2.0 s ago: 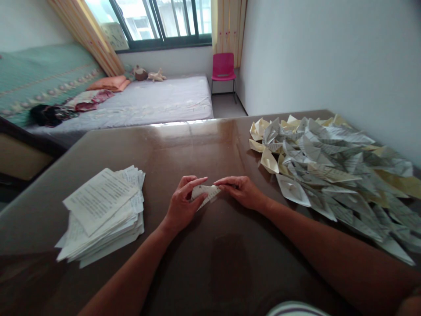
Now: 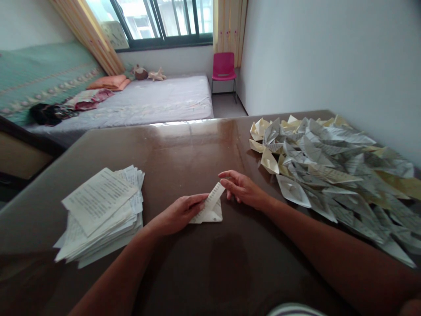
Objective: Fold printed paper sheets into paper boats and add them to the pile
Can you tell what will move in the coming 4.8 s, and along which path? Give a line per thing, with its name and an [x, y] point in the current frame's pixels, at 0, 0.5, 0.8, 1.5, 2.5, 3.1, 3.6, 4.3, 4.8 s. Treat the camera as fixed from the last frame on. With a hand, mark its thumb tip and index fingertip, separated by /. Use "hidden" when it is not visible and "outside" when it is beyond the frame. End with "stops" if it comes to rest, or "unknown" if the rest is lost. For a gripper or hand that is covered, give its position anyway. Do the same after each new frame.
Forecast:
folded printed paper sheet: [211, 207] [213, 206] [214, 205] [215, 208] [211, 214] [211, 216] [219, 212] [220, 218] [226, 213]
left hand: [206, 207]/[216, 199] [217, 204]/[215, 198] [211, 199]/[212, 196] [211, 203]/[214, 198] [215, 200]/[214, 196] [212, 195]/[210, 198] [213, 195]/[209, 197] stops
right hand: [221, 182]/[218, 179] [219, 190]/[217, 189] [224, 184]/[219, 184] [220, 193]/[217, 194] [219, 186]/[217, 190] [216, 194]/[216, 194] [213, 197]/[210, 190] [213, 198]/[209, 195] [217, 189]/[221, 198]

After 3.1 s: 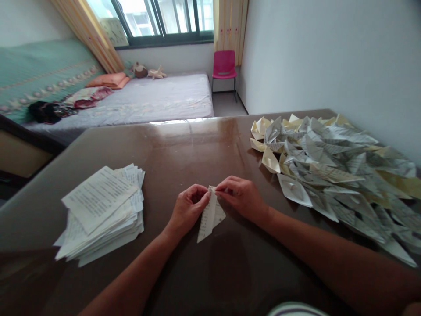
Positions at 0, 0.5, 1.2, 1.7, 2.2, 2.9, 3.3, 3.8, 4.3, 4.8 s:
folded printed paper sheet: [211, 215] [220, 211] [221, 217] [227, 212] [228, 211] [224, 211] [216, 196] [214, 192] [215, 203] [216, 203]
left hand: [213, 194]/[210, 197] [214, 194]/[209, 196] [214, 195]/[211, 198] [216, 195]/[214, 198] [225, 207]/[224, 211] [223, 207]/[222, 210] [213, 202]/[212, 203] [211, 202]/[211, 205] [208, 202]/[208, 198] [204, 202]/[208, 200]
right hand: [216, 193]/[216, 192] [214, 196]/[211, 189] [214, 197]/[210, 194] [217, 188]/[222, 197] [218, 186]/[223, 197] [218, 188]/[218, 194] [216, 197]/[218, 186] [221, 201]/[212, 180] [221, 203]/[213, 190] [225, 198]/[220, 197]

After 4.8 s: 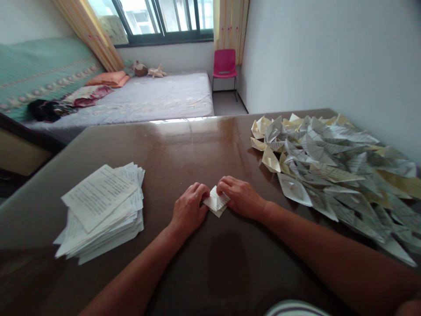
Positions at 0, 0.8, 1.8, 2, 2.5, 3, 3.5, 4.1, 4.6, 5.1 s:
left hand: [204, 201]/[208, 199] [212, 208]/[215, 200] [214, 211]/[219, 191] [214, 209]/[219, 190] [215, 219]/[218, 208] [215, 216]/[218, 211] [211, 203]/[215, 199] [213, 203]/[217, 200] [211, 212]/[215, 207] [215, 209]/[211, 212]
right hand: [225, 197]/[220, 196] [226, 204]/[224, 202] [229, 194]/[224, 195] [234, 201]/[218, 199] [225, 224]/[218, 209] [228, 210]/[224, 208] [226, 198]/[226, 194] [224, 198]/[223, 196] [240, 213]/[233, 209] [226, 203]/[227, 194]

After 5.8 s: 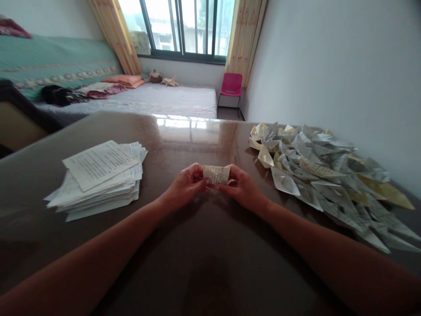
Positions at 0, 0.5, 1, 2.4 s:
folded printed paper sheet: [216, 175] [216, 184] stops
left hand: [214, 182]/[208, 179] [210, 191]/[214, 192] [208, 181]/[212, 178] [210, 187]/[213, 188]
right hand: [216, 186]/[221, 179] [224, 190]/[222, 188] [225, 182]/[222, 179] [224, 185]/[218, 181]

